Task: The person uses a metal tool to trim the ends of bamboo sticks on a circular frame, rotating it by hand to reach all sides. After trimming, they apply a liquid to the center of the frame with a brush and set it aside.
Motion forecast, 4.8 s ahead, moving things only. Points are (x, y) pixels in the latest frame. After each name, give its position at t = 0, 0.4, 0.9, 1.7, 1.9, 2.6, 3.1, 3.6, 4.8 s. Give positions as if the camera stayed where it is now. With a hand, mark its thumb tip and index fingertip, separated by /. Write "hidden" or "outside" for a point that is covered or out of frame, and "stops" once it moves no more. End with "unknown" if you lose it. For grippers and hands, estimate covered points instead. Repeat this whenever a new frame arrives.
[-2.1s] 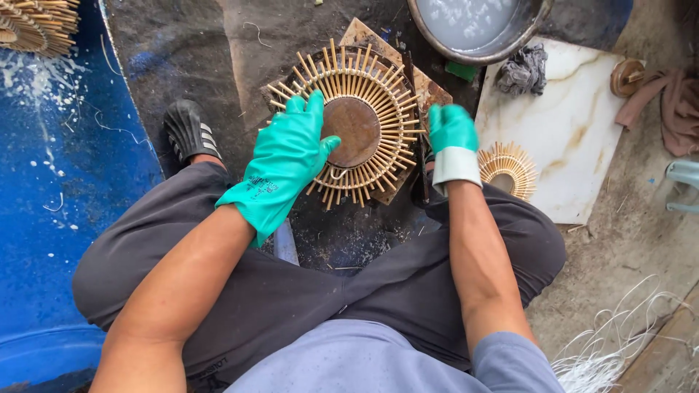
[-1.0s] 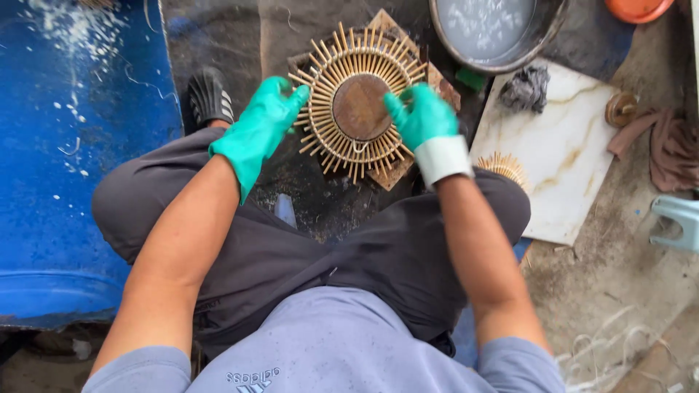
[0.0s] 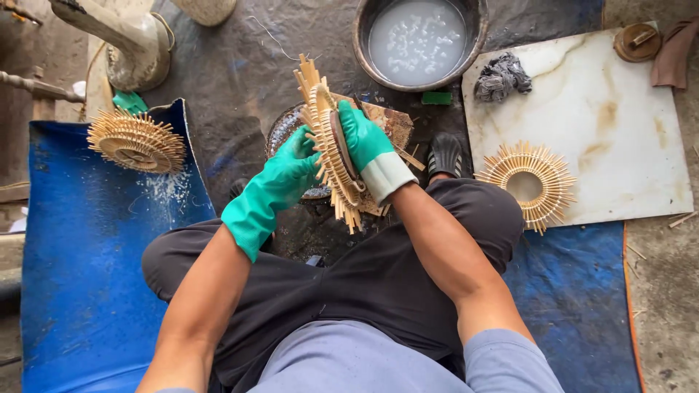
large bamboo sunburst frame: (330, 144) (319, 150) (339, 132) (314, 147) (311, 143) (307, 139) (309, 137) (308, 134) (315, 132)
brown wooden disc with handle: (342, 144) (321, 148) (331, 135) (315, 147) (312, 144) (309, 138) (312, 137) (312, 133) (318, 131)
long dark metal tool: (254, 84) (254, 84) (254, 84) (374, 127) (376, 126) (324, 102) (315, 166) (355, 187) (349, 181)
left hand: (317, 160)/(323, 134) (314, 171)/(315, 126) (326, 149)/(326, 128) (320, 150)/(316, 144) (326, 156)/(310, 119) (322, 152)/(305, 121) (327, 158)/(313, 114) (327, 148)/(320, 115) (324, 150)/(322, 111)
right hand: (341, 107)/(335, 124) (329, 111)/(303, 115) (344, 89)/(338, 100) (398, 179)/(414, 170) (399, 174)/(411, 163) (377, 138)/(373, 131) (414, 134)/(399, 117) (385, 167)/(384, 156) (387, 161)/(379, 162)

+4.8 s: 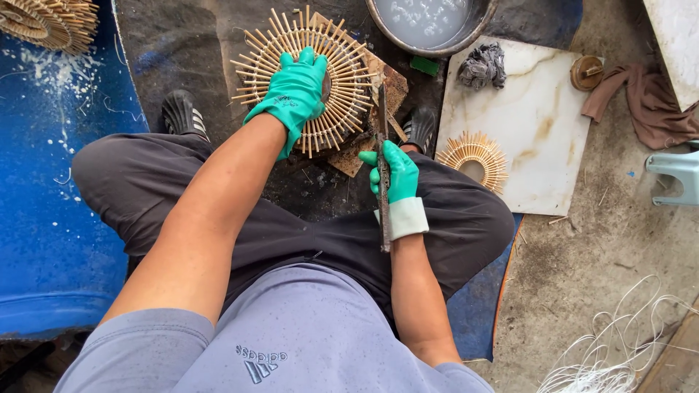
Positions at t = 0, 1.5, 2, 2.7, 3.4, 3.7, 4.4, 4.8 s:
left hand: (312, 108)/(319, 61) (317, 113)/(330, 76) (327, 112)/(325, 64) (318, 108)/(330, 69) (326, 108)/(325, 60) (325, 111)/(328, 64) (322, 113)/(335, 68) (328, 113)/(325, 60)

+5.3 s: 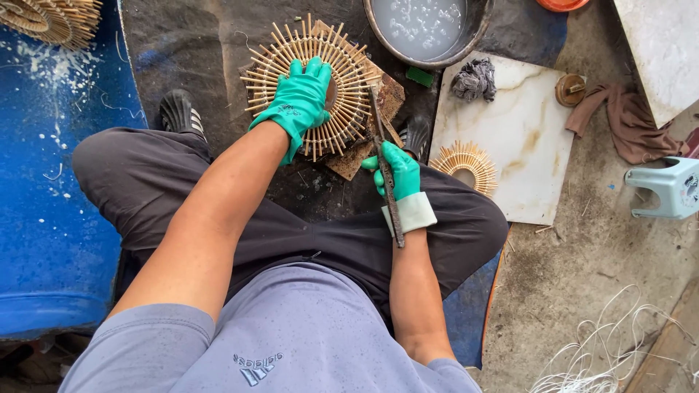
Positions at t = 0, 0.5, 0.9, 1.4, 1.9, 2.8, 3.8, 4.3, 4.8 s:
left hand: (326, 121)/(325, 65) (327, 115)/(330, 71) (319, 121)/(331, 78) (325, 124)/(330, 74) (326, 118)/(328, 71) (315, 120)/(330, 74) (325, 120)/(325, 71) stops

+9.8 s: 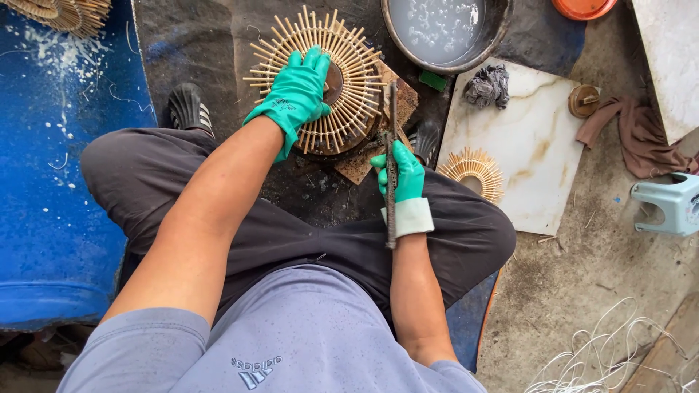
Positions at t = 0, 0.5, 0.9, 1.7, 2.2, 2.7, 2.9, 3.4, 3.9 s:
left hand: (323, 112)/(329, 62) (332, 109)/(328, 59) (331, 111)/(330, 63) (335, 108)/(333, 58) (334, 111)/(334, 64) (337, 107)/(338, 64) (335, 107)/(339, 65) (332, 109)/(341, 67) (340, 110)/(342, 64)

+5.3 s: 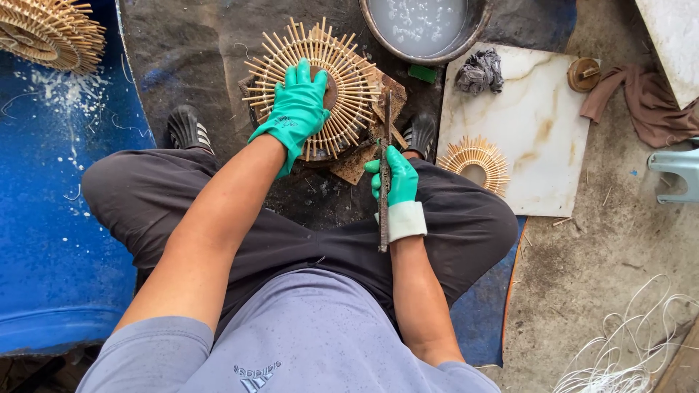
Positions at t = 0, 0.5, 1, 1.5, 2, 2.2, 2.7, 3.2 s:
large bamboo sunburst frame: (312, 90) (311, 92) (312, 93) (320, 88) (319, 93) (319, 93) (317, 95) (348, 113)
long dark metal tool: (384, 171) (386, 168) (380, 169) (352, 170) (354, 170) (359, 155) (337, 150) (438, 96)
left hand: (327, 115)/(322, 72) (323, 118)/(324, 75) (324, 118)/(324, 76) (274, 98)/(262, 93) (288, 102)/(287, 95) (283, 108)/(280, 102) (278, 108)/(275, 101) (306, 128)/(308, 119)
right hand: (396, 147)/(380, 154) (395, 146)/(381, 150) (388, 147)/(374, 142) (355, 144)/(343, 144) (355, 141)/(341, 145) (357, 136)/(348, 138) (339, 137)/(327, 141) (441, 118)/(442, 97)

